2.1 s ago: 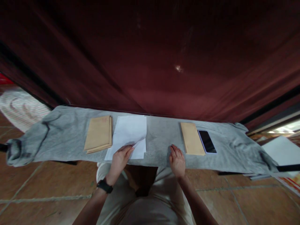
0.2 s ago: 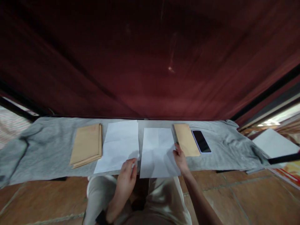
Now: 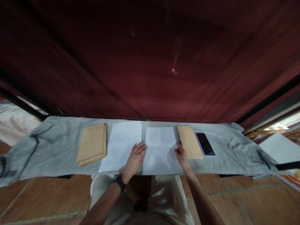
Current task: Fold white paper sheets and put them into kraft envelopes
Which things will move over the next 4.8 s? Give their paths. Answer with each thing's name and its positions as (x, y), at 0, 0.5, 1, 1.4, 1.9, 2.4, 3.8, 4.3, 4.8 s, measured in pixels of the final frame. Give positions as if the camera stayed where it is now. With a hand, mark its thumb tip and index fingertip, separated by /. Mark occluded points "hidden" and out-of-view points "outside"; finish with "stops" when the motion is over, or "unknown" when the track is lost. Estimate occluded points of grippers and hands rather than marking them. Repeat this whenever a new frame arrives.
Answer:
white paper sheet: (162, 150) (160, 148) (160, 147) (160, 147) (160, 147) (162, 152) (160, 146) (160, 144) (159, 143)
left hand: (144, 155)/(148, 151) (142, 161)/(146, 156) (160, 154)/(161, 146) (156, 159)/(156, 150) (150, 167)/(158, 162) (148, 172)/(149, 168) (146, 153)/(145, 156) (146, 149)/(145, 149) (147, 146)/(145, 145)
right hand: (175, 149)/(175, 144) (175, 147)/(174, 141) (167, 160)/(165, 151) (170, 168)/(168, 157) (174, 172)/(168, 160) (177, 170)/(172, 168) (176, 154)/(175, 155) (174, 152)/(176, 145) (174, 148)/(175, 143)

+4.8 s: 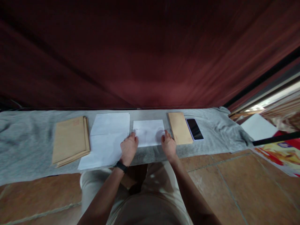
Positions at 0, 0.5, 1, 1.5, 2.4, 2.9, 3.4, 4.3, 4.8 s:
left hand: (135, 138)/(134, 136) (135, 135)/(134, 134) (136, 131)/(134, 130) (135, 128)/(134, 128) (135, 128)/(133, 127) (138, 127)/(136, 123) (150, 131)/(147, 124) (143, 134)/(140, 127) (144, 134)/(140, 126)
right hand: (164, 137)/(165, 131) (164, 134)/(164, 130) (163, 131)/(164, 127) (162, 128)/(163, 124) (154, 131)/(155, 125) (153, 132)/(154, 125) (153, 132)/(154, 126) (145, 131)/(146, 124) (155, 131)/(158, 124)

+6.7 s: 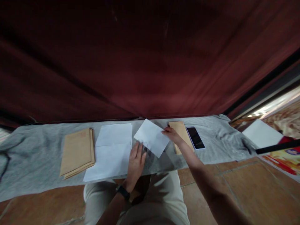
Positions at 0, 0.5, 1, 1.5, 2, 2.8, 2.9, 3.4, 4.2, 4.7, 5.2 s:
white paper sheet: (152, 137) (153, 142) (153, 141) (153, 143) (153, 143) (152, 142) (152, 142) (153, 143) (151, 150) (151, 150) (151, 148)
left hand: (145, 154)/(143, 145) (153, 165)/(154, 154) (150, 163)/(152, 155) (150, 164)/(152, 155) (150, 163)/(152, 155) (154, 152)/(150, 142) (152, 153)/(148, 144) (150, 163)/(152, 155) (143, 167)/(148, 163) (142, 165)/(143, 163) (141, 153)/(141, 155)
right hand: (162, 133)/(162, 135) (163, 146)/(162, 147) (147, 150)/(143, 147) (145, 136)/(143, 131) (158, 136)/(159, 130) (157, 151)/(156, 143) (157, 151)/(156, 143) (156, 151)/(156, 143) (160, 167)/(158, 156) (162, 168)/(158, 161) (162, 152)/(161, 153)

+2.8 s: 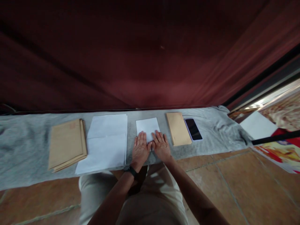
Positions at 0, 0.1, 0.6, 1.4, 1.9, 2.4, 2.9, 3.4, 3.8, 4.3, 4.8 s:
white paper sheet: (148, 134) (148, 134) (149, 135) (147, 142) (146, 142) (146, 139) (146, 138) (147, 136) stops
left hand: (150, 144)/(145, 134) (147, 145)/(143, 135) (146, 155)/(148, 146) (138, 159)/(144, 155) (137, 157)/(138, 155) (136, 145)/(136, 147) (136, 141)/(136, 142) (137, 136)/(135, 137) (137, 133)/(135, 133) stops
right hand: (153, 143)/(152, 134) (153, 143)/(152, 134) (152, 143)/(152, 134) (156, 158)/(153, 148) (158, 160)/(154, 153) (158, 144)/(157, 145) (157, 140)/(158, 142) (157, 136)/(158, 138) (156, 133)/(159, 134) (157, 132)/(159, 132) (149, 140)/(151, 132)

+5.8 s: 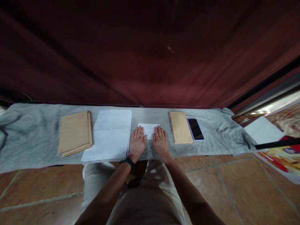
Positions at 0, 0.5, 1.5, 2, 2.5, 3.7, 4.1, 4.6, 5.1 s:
white paper sheet: (149, 131) (149, 131) (149, 131) (148, 131) (148, 131) (146, 133) (148, 138) stops
left hand: (145, 136)/(143, 128) (143, 138)/(143, 129) (153, 141)/(152, 132) (148, 142)/(142, 132) (151, 141)/(155, 135) (145, 138)/(140, 140) (139, 142)/(137, 137) (139, 143)/(140, 138) (151, 143)/(150, 135)
right hand: (154, 135)/(155, 128) (144, 135)/(144, 128) (156, 136)/(157, 128) (156, 136)/(157, 128) (159, 136)/(160, 130) (157, 136)/(158, 130) (160, 139)/(159, 132) (153, 142)/(152, 134) (150, 145)/(147, 136)

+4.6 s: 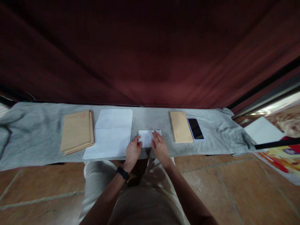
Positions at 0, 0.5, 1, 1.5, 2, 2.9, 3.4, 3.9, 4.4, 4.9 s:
left hand: (140, 143)/(140, 137) (151, 143)/(150, 134) (150, 143)/(149, 134) (156, 143)/(156, 134) (150, 143)/(147, 133) (148, 143)/(147, 134) (144, 144)/(143, 135) (149, 149)/(150, 141) (145, 150)/(146, 141) (142, 150)/(149, 143)
right hand: (153, 141)/(152, 133) (150, 144)/(148, 135) (157, 142)/(158, 133) (159, 142)/(160, 134) (159, 142)/(160, 134) (152, 141)/(153, 133) (157, 142)/(159, 133) (157, 142)/(158, 133) (155, 144)/(155, 136) (159, 146)/(159, 137)

